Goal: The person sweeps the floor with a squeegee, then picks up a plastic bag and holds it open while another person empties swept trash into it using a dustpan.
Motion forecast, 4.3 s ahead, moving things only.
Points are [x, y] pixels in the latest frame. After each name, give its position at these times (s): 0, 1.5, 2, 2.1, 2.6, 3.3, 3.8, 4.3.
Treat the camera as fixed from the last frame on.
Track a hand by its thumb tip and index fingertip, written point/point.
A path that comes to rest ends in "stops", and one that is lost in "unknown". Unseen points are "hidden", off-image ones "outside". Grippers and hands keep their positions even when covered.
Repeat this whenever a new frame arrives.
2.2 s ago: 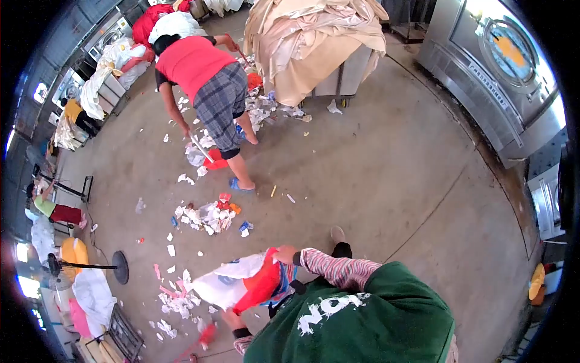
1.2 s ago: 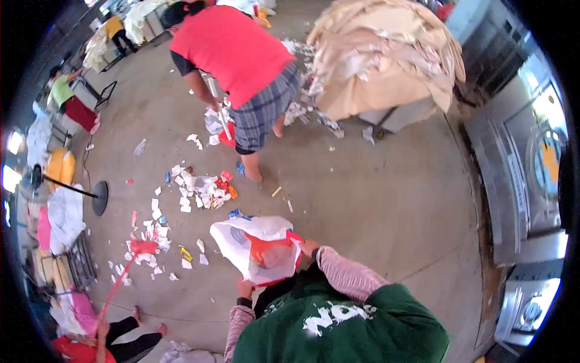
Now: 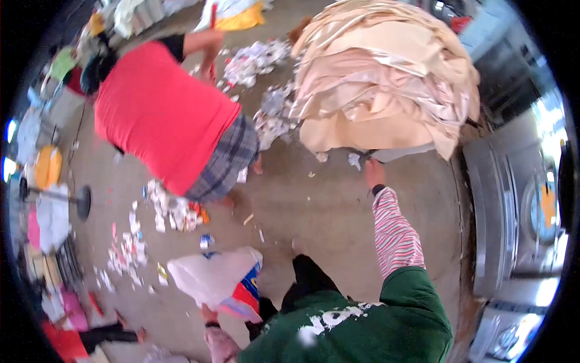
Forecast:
white, red and blue plastic bag: [219, 281] [211, 294] [203, 300] [203, 299] [199, 283] [192, 282] [193, 277] [197, 283]
left hand: [206, 302]/[205, 300] [200, 312]/[201, 310] [191, 316]/[198, 311] [191, 315]/[199, 309] [171, 293]/[180, 286] [161, 284]/[168, 276] [159, 278]/[165, 271] [160, 279]/[167, 270]
right hand: [368, 164]/[370, 161] [249, 289]/[257, 286] [239, 293]/[245, 288] [238, 293]/[248, 286] [230, 268]/[237, 269] [218, 252]/[221, 257] [218, 248]/[219, 252] [222, 251]/[223, 255]

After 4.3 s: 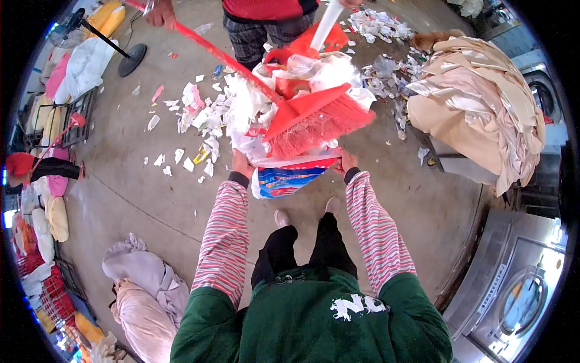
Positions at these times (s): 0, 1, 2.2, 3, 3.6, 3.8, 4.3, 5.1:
white, red and blue plastic bag: [286, 171] [291, 174] [292, 175] [291, 179] [292, 187] [291, 186] [298, 175] [305, 200]
left hand: [236, 146]/[249, 142] [236, 150]/[249, 146] [239, 157]/[247, 156] [240, 159]/[245, 162] [241, 163]/[248, 164] [244, 167]/[248, 172] [242, 169]/[245, 173] [262, 222]/[265, 219]
right hand: [342, 149]/[338, 154] [343, 148]/[338, 155] [342, 160]/[341, 166] [338, 162]/[338, 170] [339, 172]/[339, 177] [339, 176]/[343, 179] [341, 173]/[340, 181] [353, 224]/[358, 218]

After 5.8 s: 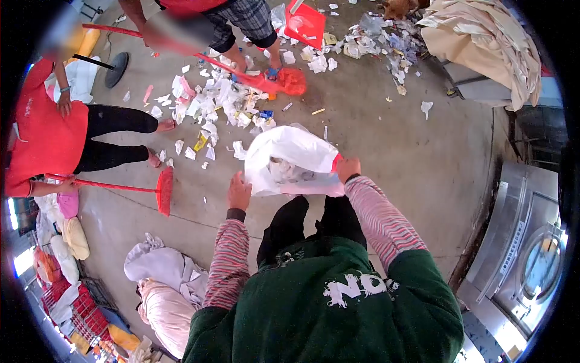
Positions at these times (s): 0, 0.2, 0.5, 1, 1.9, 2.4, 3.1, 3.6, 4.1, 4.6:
white, red and blue plastic bag: [292, 163] [297, 173] [305, 184] [348, 207] [378, 215] [380, 224] [356, 224] [302, 224] [230, 259] [223, 271]
left hand: [248, 179]/[244, 179] [250, 187]/[248, 187] [229, 201]/[228, 203] [298, 209]/[294, 209] [353, 232]/[349, 236] [348, 228]/[350, 219] [330, 230]/[326, 229] [265, 248]/[265, 239] [201, 299]/[209, 291] [187, 302]/[192, 294]
right hand: [339, 167]/[341, 157] [348, 169]/[349, 168] [378, 200]/[379, 198] [405, 232]/[405, 232] [412, 235]/[413, 235] [419, 239]/[418, 237] [408, 230]/[407, 229] [365, 226]/[360, 222] [261, 258]/[266, 254] [261, 257]/[267, 252]

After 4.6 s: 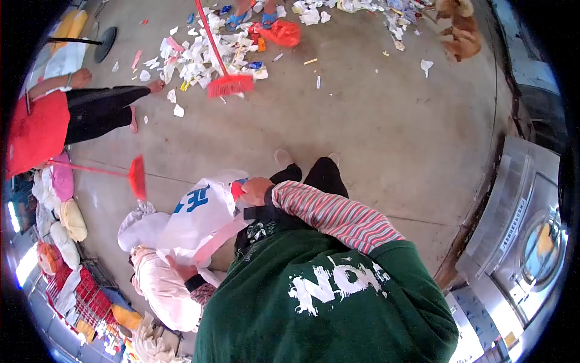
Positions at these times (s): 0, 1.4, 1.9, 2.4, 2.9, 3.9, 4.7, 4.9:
white, red and blue plastic bag: [205, 218] [176, 197] [190, 189] [189, 193] [189, 197] [188, 196] [186, 195] [174, 196]
left hand: [168, 256]/[175, 248] [138, 239]/[143, 230] [165, 213]/[171, 209] [163, 216]/[172, 214] [164, 216]/[171, 213] [164, 215]/[172, 213] [164, 213]/[172, 211] [150, 214]/[160, 210]
right hand: [243, 197]/[250, 194] [219, 187]/[229, 186] [230, 190]/[238, 187] [230, 187]/[237, 185] [234, 193]/[240, 191] [237, 197]/[247, 199] [226, 204]/[237, 203] [210, 203]/[220, 202]

